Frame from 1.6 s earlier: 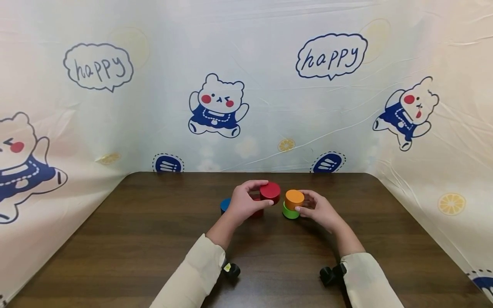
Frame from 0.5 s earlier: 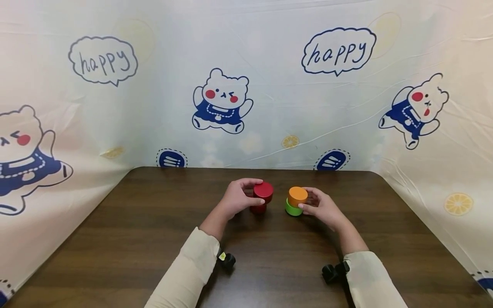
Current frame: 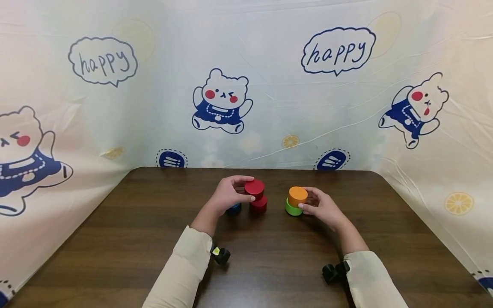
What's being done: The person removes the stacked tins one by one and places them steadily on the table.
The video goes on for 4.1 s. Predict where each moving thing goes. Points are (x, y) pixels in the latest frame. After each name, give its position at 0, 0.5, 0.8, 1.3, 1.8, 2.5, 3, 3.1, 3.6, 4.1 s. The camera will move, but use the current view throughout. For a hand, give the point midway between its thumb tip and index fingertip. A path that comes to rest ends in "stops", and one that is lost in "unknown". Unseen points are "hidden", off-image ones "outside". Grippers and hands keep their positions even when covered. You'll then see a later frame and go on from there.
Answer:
red round tin: (254, 190) (246, 191) (241, 190) (229, 188) (223, 189) (214, 192) (211, 199) (210, 202) stops
left hand: (247, 188) (239, 189) (234, 189) (222, 186) (215, 187) (206, 191) (202, 197) (202, 199) (199, 201) (202, 197)

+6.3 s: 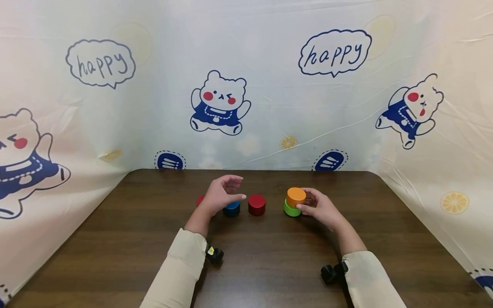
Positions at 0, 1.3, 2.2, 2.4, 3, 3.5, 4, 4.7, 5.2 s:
left hand: (236, 188) (259, 196) (276, 200) (279, 200) (287, 196) (291, 194) (288, 195) (286, 194) (282, 195)

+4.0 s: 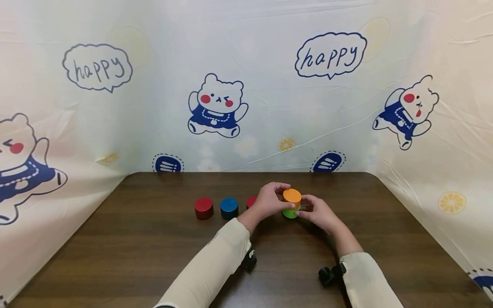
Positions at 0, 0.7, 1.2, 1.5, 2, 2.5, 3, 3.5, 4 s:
orange round tin: (292, 198) (289, 197) (285, 197) (283, 198) (277, 198) (266, 198) (256, 197) (245, 196) (234, 194)
left hand: (286, 196) (284, 196) (280, 197) (277, 197) (271, 198) (260, 196) (250, 197) (238, 195) (228, 193)

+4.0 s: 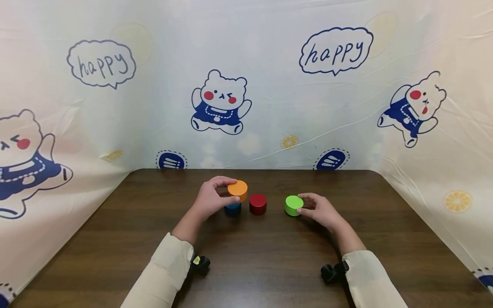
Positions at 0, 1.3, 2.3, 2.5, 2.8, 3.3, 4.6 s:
orange round tin: (237, 191) (219, 187) (199, 186) (197, 188) (193, 189) (186, 195) (181, 204)
left hand: (231, 190) (211, 186) (192, 185) (189, 186) (184, 188) (177, 193) (172, 203)

